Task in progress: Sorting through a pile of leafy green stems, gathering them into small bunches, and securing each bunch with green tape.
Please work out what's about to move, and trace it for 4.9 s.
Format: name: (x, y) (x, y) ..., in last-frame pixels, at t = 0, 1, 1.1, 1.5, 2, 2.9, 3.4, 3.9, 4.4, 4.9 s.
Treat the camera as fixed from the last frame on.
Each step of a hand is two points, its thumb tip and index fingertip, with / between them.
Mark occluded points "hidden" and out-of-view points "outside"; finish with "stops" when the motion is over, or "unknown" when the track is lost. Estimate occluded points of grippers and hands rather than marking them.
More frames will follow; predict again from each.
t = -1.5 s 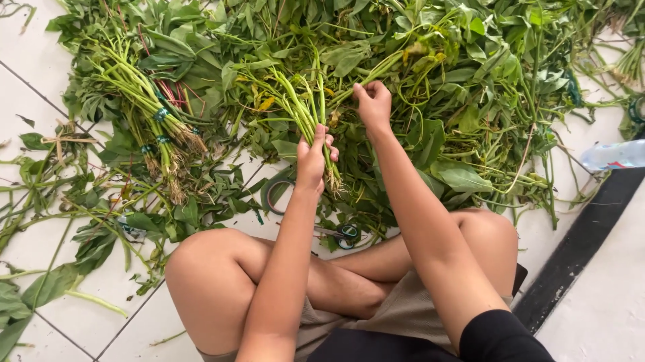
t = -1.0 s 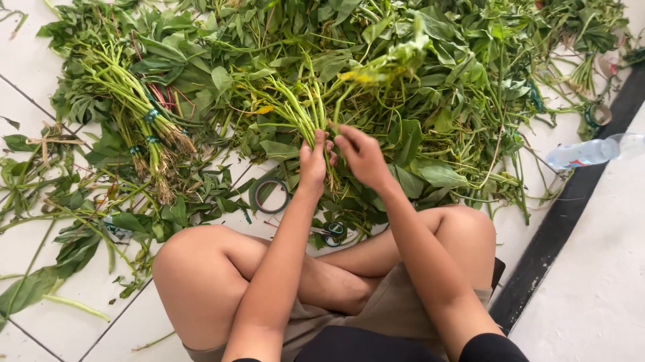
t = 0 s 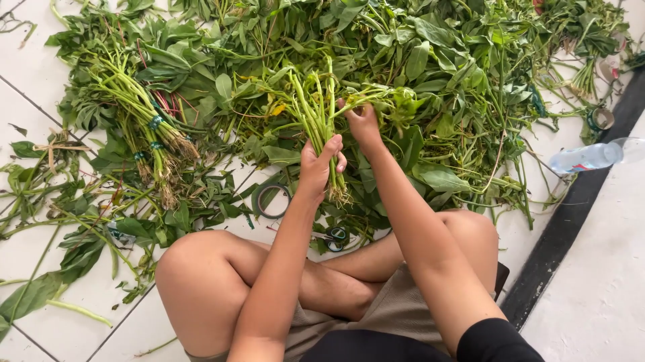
bunch of leafy green stems: (317, 123) (320, 134) (327, 134) (330, 135) (327, 133) (323, 123) (307, 113) (296, 110) (303, 113) (320, 120)
forked leafy green stem: (371, 97) (400, 95) (394, 102) (371, 116) hidden hidden hidden hidden hidden hidden
short thin green stem: hidden hidden hidden hidden hidden hidden hidden (439, 111) (406, 122) (360, 129)
left hand: (337, 135)/(332, 137) (339, 146)/(333, 151) (346, 152)/(340, 155) (349, 156)/(343, 155) (339, 158)/(338, 159) (334, 138)/(331, 142) (323, 131)/(323, 131) (321, 130)/(312, 125) (327, 134)/(318, 130) (342, 141)/(334, 140)
right hand: (343, 106)/(347, 100) (392, 116)/(397, 109) (386, 129)/(393, 117) (369, 141)/(374, 113) (351, 153)/(348, 130) (380, 138)/(380, 129) (392, 131)/(406, 116) (436, 113)/(440, 103) (399, 138)/(398, 123) (360, 149)/(358, 128)

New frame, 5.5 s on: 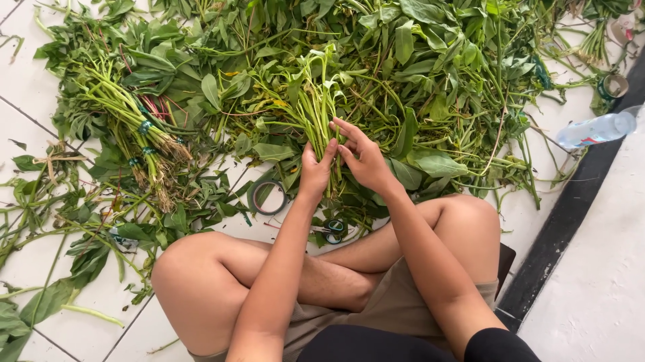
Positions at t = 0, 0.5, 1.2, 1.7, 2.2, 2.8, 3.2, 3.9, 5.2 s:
bunch of leafy green stems: (317, 119) (320, 120) (313, 117) (288, 108) (244, 110) (246, 114) (272, 117) (316, 125) (320, 131)
roll of green tape: (267, 196) (267, 196) (267, 196) (267, 196) (267, 196) (279, 207) (329, 168) (357, 151) (352, 158)
left hand: (335, 136)/(330, 138) (337, 141)/(329, 143) (336, 139)/(327, 137) (307, 127)/(305, 121) (266, 129)/(266, 120) (270, 135)/(271, 128) (296, 132)/(295, 136) (339, 142)/(334, 146) (350, 156)/(333, 157)
right hand: (342, 148)/(337, 116) (343, 149)/(348, 108) (337, 154)/(330, 143) (345, 150)/(335, 149) (302, 200)/(299, 195) (278, 218)/(283, 209) (339, 170)/(336, 166) (360, 163)/(353, 155) (361, 162)/(355, 174)

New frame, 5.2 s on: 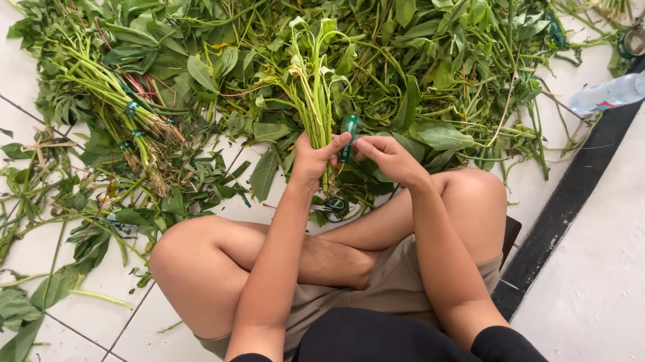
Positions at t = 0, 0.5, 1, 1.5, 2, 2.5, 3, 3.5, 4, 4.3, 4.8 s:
bunch of leafy green stems: (314, 111) (303, 115) (305, 114) (316, 117) (328, 117) (325, 119) (320, 127) stops
roll of green tape: (348, 139) (336, 133) (338, 134) (349, 132) (350, 143) (345, 154) (334, 164) stops
left hand: (346, 136)/(329, 138) (339, 125)/(325, 134) (337, 123)/(326, 133) (352, 147)/(335, 139) (351, 161)/(335, 145) (340, 168)/(328, 150) (328, 177)/(321, 156) stops
right hand: (358, 142)/(353, 156) (345, 160)/(348, 133) (346, 154)/(348, 133) (353, 145)/(349, 143) (363, 134)/(364, 138) (367, 143)/(362, 131) (385, 131)/(371, 125) (343, 167)/(341, 151) (349, 168)/(352, 156) (348, 165)/(349, 155) (345, 159)/(343, 155)

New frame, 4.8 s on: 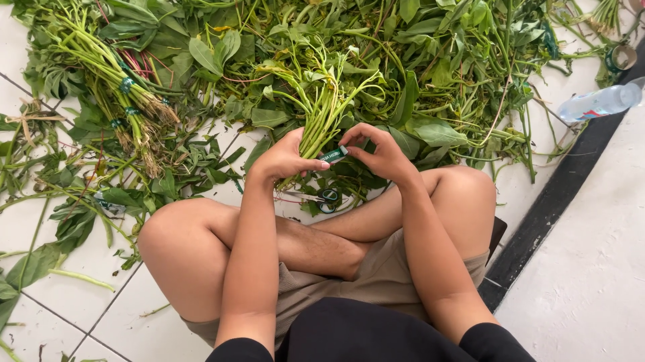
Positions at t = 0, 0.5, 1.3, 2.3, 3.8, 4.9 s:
bunch of leafy green stems: (321, 118) (322, 118) (319, 119) (333, 138) (332, 135) (329, 141)
roll of green tape: (334, 156) (332, 158) (331, 191) (318, 180) (314, 174) (314, 172)
left hand: (327, 167)/(322, 146) (325, 169)/(322, 146) (305, 158)/(299, 138) (311, 160)/(310, 144) (295, 147)/(311, 127) (308, 176)/(307, 145)
right hand: (346, 149)/(345, 144) (342, 155)/(337, 150) (328, 181)/(328, 179) (316, 168)/(322, 165) (313, 170)/(321, 167) (311, 162)/(317, 163)

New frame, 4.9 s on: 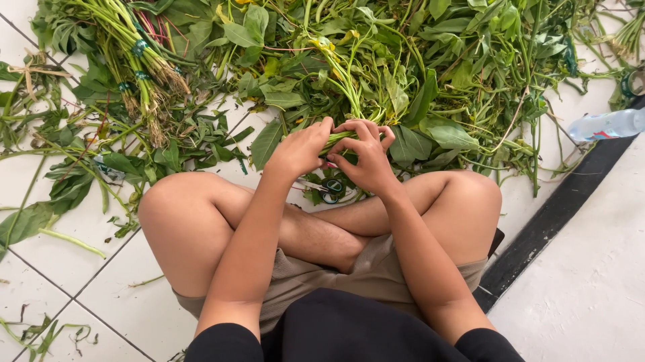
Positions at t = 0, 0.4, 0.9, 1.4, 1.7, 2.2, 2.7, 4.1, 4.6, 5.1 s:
bunch of leafy green stems: (348, 134) (347, 134) (350, 133) (351, 130) (352, 129) (353, 129) (364, 135) (373, 154) (367, 149) (365, 145)
roll of green tape: (329, 164) (326, 161) (326, 166) (332, 165) (334, 168) (334, 169) (338, 170) (341, 133) (340, 128) (334, 127)
left hand: (321, 167)/(324, 136) (312, 147)/(328, 132) (311, 144)/(327, 132) (315, 147)/(330, 130) (324, 150)/(332, 129) (325, 148)/(331, 130) (327, 154)/(336, 132) (326, 169)/(348, 147) (325, 170)/(338, 150) (317, 162)/(327, 148)
right hand: (328, 153)/(334, 155) (328, 155)/(332, 155) (327, 149)/(332, 147) (330, 140)/(332, 139) (331, 139)/(333, 138) (333, 139)/(336, 137) (337, 137)/(362, 98) (337, 151)/(331, 153) (343, 155)/(342, 148) (377, 179)/(373, 182)

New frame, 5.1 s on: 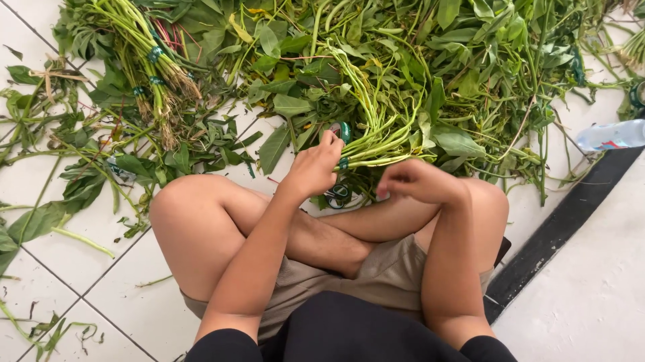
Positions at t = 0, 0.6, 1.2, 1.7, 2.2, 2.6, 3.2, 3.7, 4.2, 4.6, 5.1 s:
bunch of leafy green stems: (373, 151) (380, 157) (382, 159) (384, 163) (377, 157) (378, 151) (363, 122) (360, 121) (350, 116) (358, 126) (359, 128)
roll of green tape: (343, 133) (347, 134) (344, 127) (349, 124) (337, 125) (345, 131) (347, 161) (357, 165) (342, 165) (333, 169) (326, 172)
left hand: (326, 167)/(336, 154) (329, 173)/(340, 160) (334, 175)/(338, 147) (346, 186)/(334, 142) (353, 200)/(326, 161) (356, 184)/(330, 162) (334, 167)/(328, 157) (340, 152)/(337, 148) (336, 138)/(325, 138) (338, 147)/(330, 145) (337, 159)/(329, 149)
right hand: (384, 185)/(381, 188) (347, 142)/(355, 123) (343, 136)/(352, 109) (346, 123)/(353, 99) (349, 122)/(351, 99) (353, 131)/(354, 104) (361, 155)/(355, 127) (368, 163)/(351, 138) (355, 178)/(346, 169) (330, 183)/(326, 181) (342, 197)/(346, 188)

